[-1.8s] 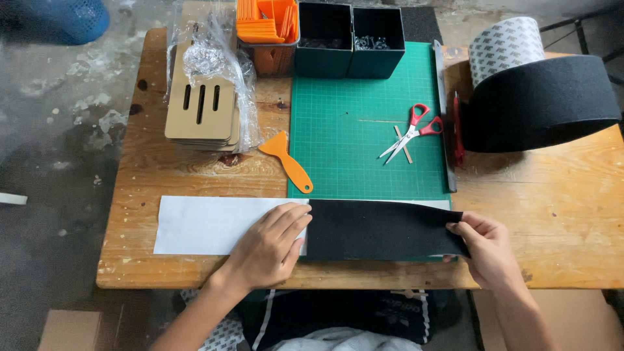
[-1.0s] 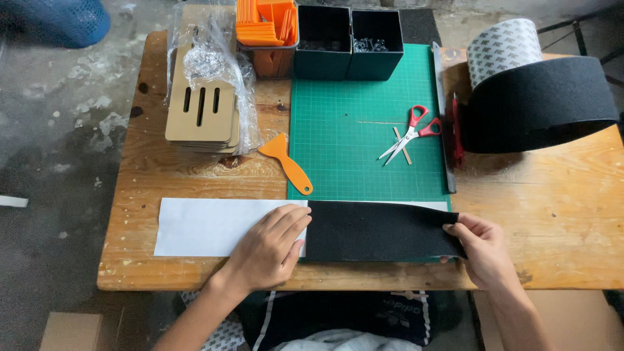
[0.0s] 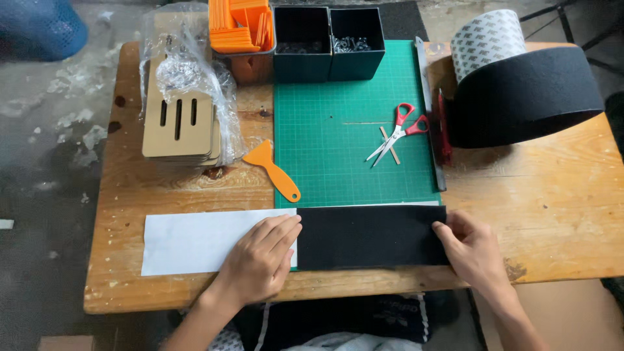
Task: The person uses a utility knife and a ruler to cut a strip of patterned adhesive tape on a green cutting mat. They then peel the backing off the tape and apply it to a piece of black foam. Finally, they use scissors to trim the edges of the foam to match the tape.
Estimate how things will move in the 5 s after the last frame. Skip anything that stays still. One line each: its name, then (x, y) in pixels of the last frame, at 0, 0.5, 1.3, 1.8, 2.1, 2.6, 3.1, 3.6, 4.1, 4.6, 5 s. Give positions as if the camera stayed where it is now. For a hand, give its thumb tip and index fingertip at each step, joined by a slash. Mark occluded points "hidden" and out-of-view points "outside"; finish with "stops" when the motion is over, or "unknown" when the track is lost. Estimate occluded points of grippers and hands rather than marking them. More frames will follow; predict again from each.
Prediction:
black foam strip: (371, 237) (369, 240) (366, 241) (365, 239) (364, 238) (364, 236) (367, 249) (380, 276) hidden hidden hidden
patterned adhesive tape strip: (210, 241) (210, 241) (210, 241) (210, 241) (210, 241) (210, 241) (210, 253) (220, 269) (314, 209) (292, 212) (298, 210)
orange plastic scraper: (272, 170) (272, 170) (272, 170) (272, 170) (272, 170) (272, 170) (272, 170) (272, 170) (272, 170) (272, 170) (255, 155)
left hand: (287, 248)/(302, 226) (289, 243)/(303, 221) (291, 240)/(304, 219) (292, 240)/(304, 220) (293, 240)/(305, 219) (293, 245)/(305, 222) (295, 270)/(306, 242) (266, 309)/(292, 281) (210, 195)/(221, 184) (357, 274)/(362, 242) (384, 283)/(382, 242)
right hand: (437, 225)/(449, 241) (438, 221)/(446, 235) (434, 219)/(444, 232) (434, 217)/(442, 232) (432, 216)/(445, 230) (432, 215)/(452, 212) (424, 264)/(426, 225) (467, 304)/(439, 269) (440, 206)/(435, 194) (306, 177)/(326, 163) (271, 163)/(276, 168)

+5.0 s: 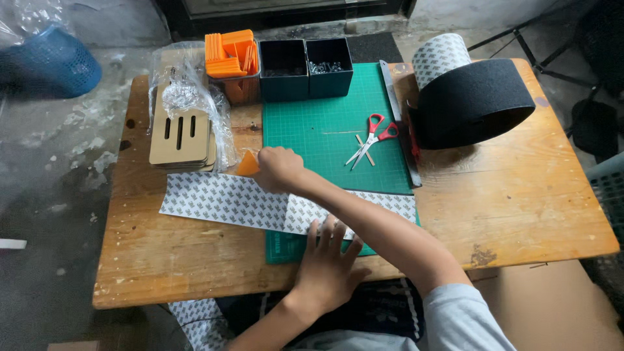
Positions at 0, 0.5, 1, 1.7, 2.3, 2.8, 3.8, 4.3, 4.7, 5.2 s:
patterned adhesive tape strip: (287, 212) (286, 207) (278, 206) (273, 221) (266, 227) (266, 221) (270, 213) (267, 218) (260, 219) (269, 198)
orange plastic scraper: (248, 165) (308, 159) (414, 208) (368, 206) (286, 203) (276, 198) (380, 218) (298, 216) (272, 211) (338, 201)
left hand: (365, 272)/(361, 233) (372, 266)/(360, 234) (409, 271)/(395, 234) (421, 289)/(403, 234) (416, 288)/(400, 240) (409, 287)/(402, 241) (428, 300)/(411, 246) (419, 306)/(404, 265) (417, 303)/(412, 257) (417, 284)/(411, 249)
right hand: (262, 171)/(266, 175) (315, 169)/(315, 160) (426, 214)/(408, 209) (377, 209)/(365, 213) (297, 205)/(288, 211) (285, 200)/(272, 207) (390, 225)/(382, 225) (307, 219)/(299, 229) (286, 215)/(273, 219) (347, 208)/(337, 205)

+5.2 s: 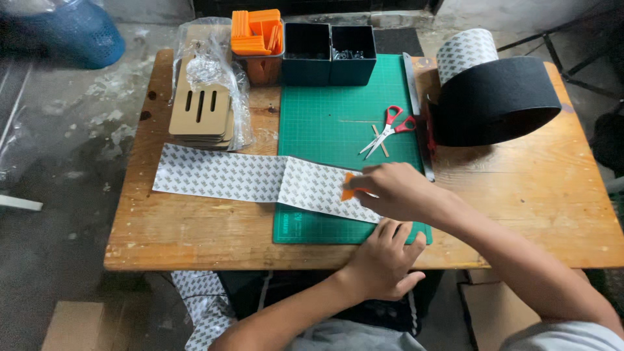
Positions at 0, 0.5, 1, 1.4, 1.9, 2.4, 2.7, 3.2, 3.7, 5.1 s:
orange plastic scraper: (349, 186) (393, 216) (328, 205) (282, 197) (321, 183) (347, 205) (408, 217) (369, 196) (371, 197) (314, 170)
left hand: (420, 276)/(419, 240) (435, 297)/(423, 238) (428, 297)/(416, 259) (423, 304)/(423, 248) (348, 230)/(344, 213) (336, 233)/(316, 193) (339, 238)/(319, 198) (329, 212)/(319, 188) (321, 213)/(316, 178) (324, 211)/(311, 168)
right hand: (358, 195)/(348, 190) (403, 229)/(393, 225) (339, 213)/(329, 213) (297, 203)/(292, 207) (319, 190)/(313, 189) (352, 216)/(348, 213) (413, 233)/(404, 227) (371, 206)/(369, 203) (372, 210)/(367, 202) (317, 183)/(315, 178)

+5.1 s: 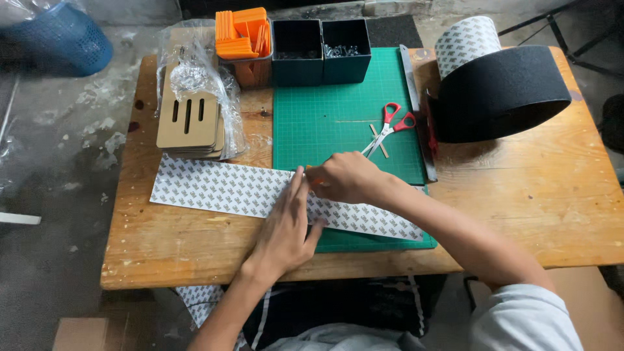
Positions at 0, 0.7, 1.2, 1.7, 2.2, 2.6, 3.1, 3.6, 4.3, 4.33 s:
patterned adhesive tape strip: (283, 193) (283, 193) (277, 193) (278, 192) (275, 197) (302, 209) (312, 211) (310, 208) (296, 196) (296, 196)
orange plastic scraper: (312, 175) (431, 214) (407, 216) (410, 212) (393, 165) (395, 186) (334, 218) (310, 170) (390, 188) (386, 186)
left hand: (324, 220)/(309, 175) (333, 225)/(314, 183) (388, 238)/(385, 208) (418, 259)/(393, 214) (412, 265)/(394, 214) (408, 252)/(377, 203) (409, 255)/(393, 215) (395, 258)/(383, 225) (404, 268)/(393, 225) (404, 269)/(392, 225)
right hand: (316, 190)/(314, 184) (435, 225)/(430, 221) (411, 222)/(409, 218) (410, 219)/(413, 217) (401, 172)/(404, 172) (396, 197)/(396, 184) (345, 231)/(337, 220) (313, 182)/(310, 173) (392, 195)/(383, 194) (386, 194)/(379, 193)

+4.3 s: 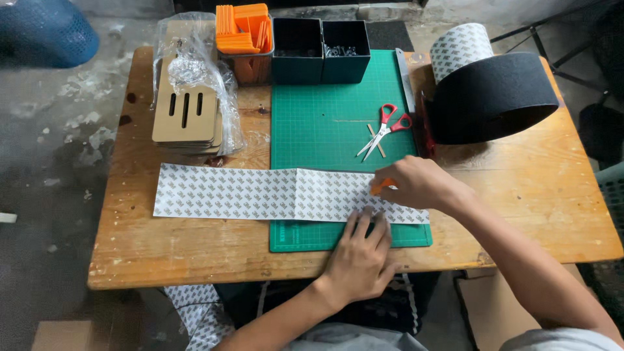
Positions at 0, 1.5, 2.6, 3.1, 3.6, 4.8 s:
patterned adhesive tape strip: (293, 194) (281, 191) stops
orange plastic scraper: (381, 185) (448, 191) (392, 207) (438, 211) (319, 218) (279, 206)
left hand: (400, 266)/(388, 224) (335, 209)/(325, 178) (282, 210)/(307, 184) (313, 225)/(334, 201) (390, 289)/(381, 271) (381, 276)/(356, 233)
right hand: (382, 193)/(374, 193) (412, 209)/(409, 201) (379, 234)/(373, 231) (432, 222)/(430, 217) (338, 231)/(336, 230) (300, 205)/(301, 207)

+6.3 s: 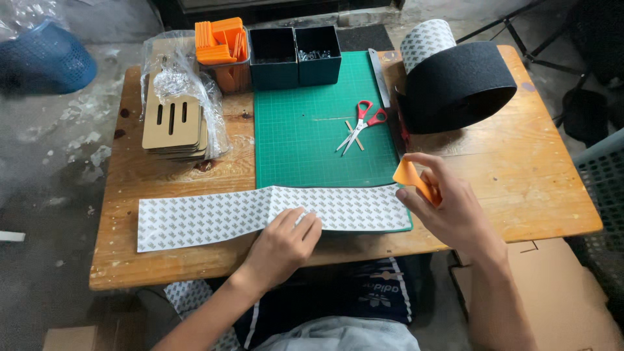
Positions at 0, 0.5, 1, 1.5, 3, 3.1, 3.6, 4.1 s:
black foam strip: hidden (317, 152) (341, 123) (345, 143) (308, 139) (301, 139) (280, 138) (277, 142)
patterned adhesive tape strip: (271, 208) (189, 232) (201, 188) (197, 158) (214, 135) (209, 135) (198, 145) (196, 144)
orange plastic scraper: (415, 181) (372, 185) (395, 196) stops
red-handled scissors: (362, 126) (362, 126) hidden hidden (392, 108) (389, 111) (352, 183) (351, 181)
left hand: (312, 226)/(316, 221) (265, 159)/(278, 155) (268, 119)/(281, 123) (277, 101)/(286, 109) (362, 165)/(363, 193) (352, 164)/(355, 192) (330, 158)/(343, 189) (335, 158)/(347, 190)
right hand: (402, 192)/(404, 162) (378, 187)/(381, 180) (369, 108)/(365, 112) (377, 94)/(377, 85) (361, 138)/(379, 131) (365, 144)/(372, 138) (347, 206)/(350, 187) (345, 204)/(352, 188)

